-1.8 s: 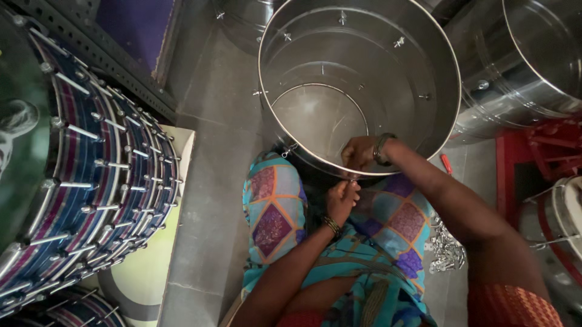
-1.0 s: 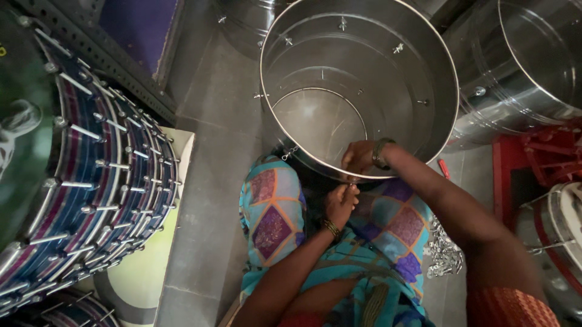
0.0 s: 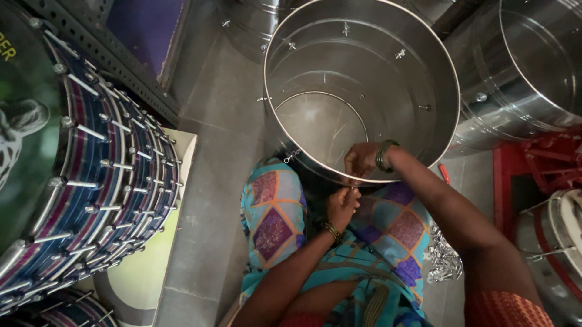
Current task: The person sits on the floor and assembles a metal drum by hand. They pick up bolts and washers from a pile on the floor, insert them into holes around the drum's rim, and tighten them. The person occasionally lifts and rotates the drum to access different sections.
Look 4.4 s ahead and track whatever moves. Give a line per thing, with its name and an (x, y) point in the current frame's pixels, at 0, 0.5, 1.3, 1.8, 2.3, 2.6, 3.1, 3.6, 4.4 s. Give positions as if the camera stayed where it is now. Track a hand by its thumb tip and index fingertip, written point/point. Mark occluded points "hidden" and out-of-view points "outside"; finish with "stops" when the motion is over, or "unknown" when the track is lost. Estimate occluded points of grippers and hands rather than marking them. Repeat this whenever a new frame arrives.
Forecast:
right hand: (356, 180)/(348, 179) (357, 184)/(351, 180) (350, 183)/(344, 181) (349, 179)/(351, 181) (355, 182)/(350, 180) (349, 183)/(349, 182) (349, 182)/(358, 183) (334, 162)/(342, 175) (332, 158)/(343, 156)

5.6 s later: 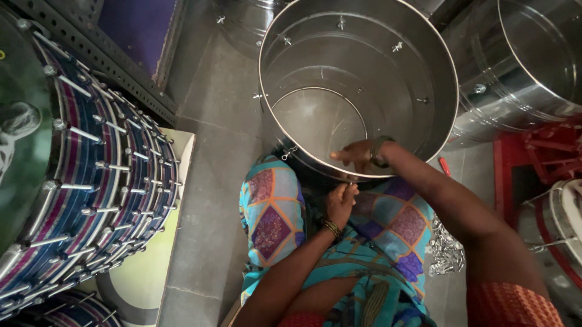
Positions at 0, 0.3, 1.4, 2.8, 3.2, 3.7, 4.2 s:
right hand: (328, 155)/(338, 162) (331, 154)/(340, 165) (352, 181)/(349, 177) (353, 180)/(353, 182) (352, 180)/(353, 180) stops

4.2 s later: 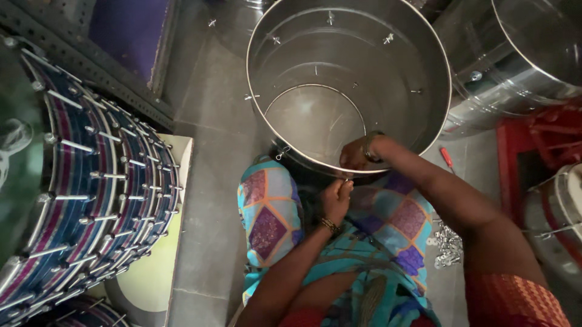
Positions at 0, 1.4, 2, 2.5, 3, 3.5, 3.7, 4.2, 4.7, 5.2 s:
open steel drum shell: (346, 86) (346, 86) (369, 91) (362, 96) (363, 95) (368, 94) (368, 95) (359, 90) (344, 105) (318, 122)
left hand: (349, 183)/(350, 185) (351, 181)/(348, 184) (341, 178)/(338, 179) (313, 178)/(315, 184) (295, 176)/(278, 176) (244, 116)/(237, 120) (246, 109)/(245, 127) (253, 109)/(248, 125) (229, 120)/(237, 141) (186, 93)/(197, 105)
right hand: (350, 174)/(351, 174) (346, 138)/(345, 132) (348, 161)/(357, 155) (340, 140)/(353, 135) (395, 62)/(408, 66) (437, 62)/(441, 70) (451, 59)/(454, 64) (445, 70)/(448, 80) (461, 92)/(452, 110) (428, 114)/(422, 127)

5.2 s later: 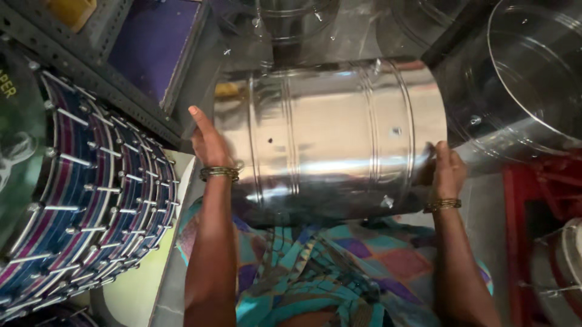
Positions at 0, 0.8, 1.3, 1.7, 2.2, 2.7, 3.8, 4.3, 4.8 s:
open steel drum shell: (327, 141) (272, 99) (271, 91) (302, 87) (335, 94) (345, 103) (401, 127) (412, 133) (415, 133)
left hand: (192, 106)/(205, 116) (274, 112)/(271, 112) (330, 123)/(307, 127) (368, 145)/(353, 145) (400, 193)/(405, 166) (410, 188)/(411, 178) (423, 189)/(423, 174) (433, 191)/(433, 175) (435, 194)/(434, 177)
right hand: (444, 145)/(436, 158) (338, 192)/(334, 182) (325, 197)/(323, 194) (328, 198)/(329, 193) (344, 222)/(348, 212) (336, 236)/(337, 223) (387, 282)/(388, 280) (387, 260)/(388, 262) (389, 254)/(396, 260)

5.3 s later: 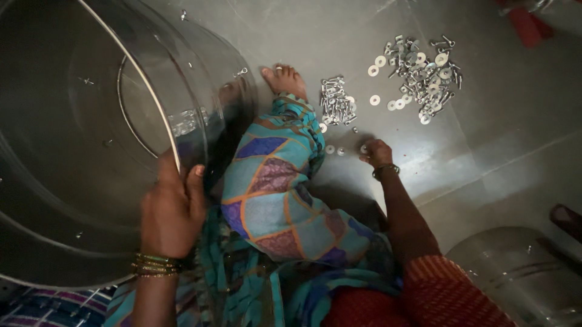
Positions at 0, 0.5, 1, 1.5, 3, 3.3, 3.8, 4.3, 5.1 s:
open steel drum shell: (105, 132) (107, 130) (105, 130) (104, 128) (34, 155) (104, 224) stops
steel eye bolt: hidden hidden hidden hidden (329, 144) (261, 257) (249, 292) (232, 315) (223, 289)
metal washer and nut: hidden hidden hidden hidden (324, 134) (246, 244) (232, 281) (224, 303) (231, 283)
left hand: (199, 169)/(184, 151) (201, 169)/(186, 154) (200, 168)/(184, 152) (203, 170)/(187, 157) (189, 182)/(140, 155) (184, 307)/(174, 299) outside (232, 322)/(209, 315) (220, 299)/(217, 289)
right hand: (356, 148)/(363, 137) (361, 128)/(356, 121) (358, 127)/(357, 124) (344, 118)/(353, 122) (348, 112)/(318, 115) (265, 250)/(234, 212) (233, 281)/(222, 270) (228, 300)/(213, 287) (231, 281)/(226, 278)

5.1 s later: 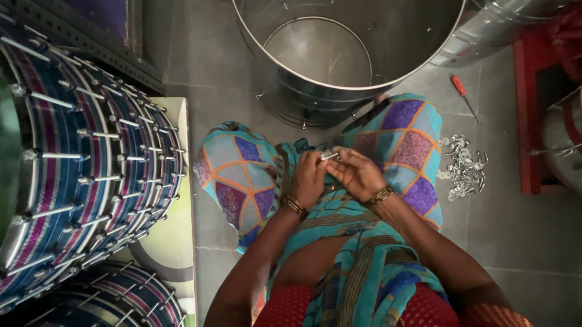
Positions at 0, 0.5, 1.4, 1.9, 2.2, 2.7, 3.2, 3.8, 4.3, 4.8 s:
open steel drum shell: (338, 44) (338, 44) (338, 44) (338, 44) (338, 44) (338, 44) (332, 30) (347, 33) (351, 31) (353, 29)
steel eye bolt: (328, 156) (328, 156) (321, 153) (311, 127) (306, 107) (307, 99) (314, 101) (319, 131) stops
metal washer and nut: (337, 156) (339, 157) (339, 150) (342, 143) (339, 144) (337, 133) (346, 118) (359, 97) (321, 96) hidden
left hand: (323, 161)/(322, 155) (321, 163)/(324, 154) (318, 158)/(314, 156) (307, 137)/(305, 135) (302, 116)/(301, 115) (303, 109)/(302, 108) (312, 104)/(313, 104) (317, 132)/(317, 133) (321, 132)/(326, 139) (324, 134)/(323, 141)
right hand: (344, 152)/(336, 151) (333, 161)/(331, 155) (332, 156)/(329, 148) (336, 147)/(333, 138) (338, 145)/(337, 137) (342, 136)/(337, 126) (361, 68)/(370, 62) (357, 101)/(364, 96) (330, 100)/(322, 98) (330, 110)/(325, 108)

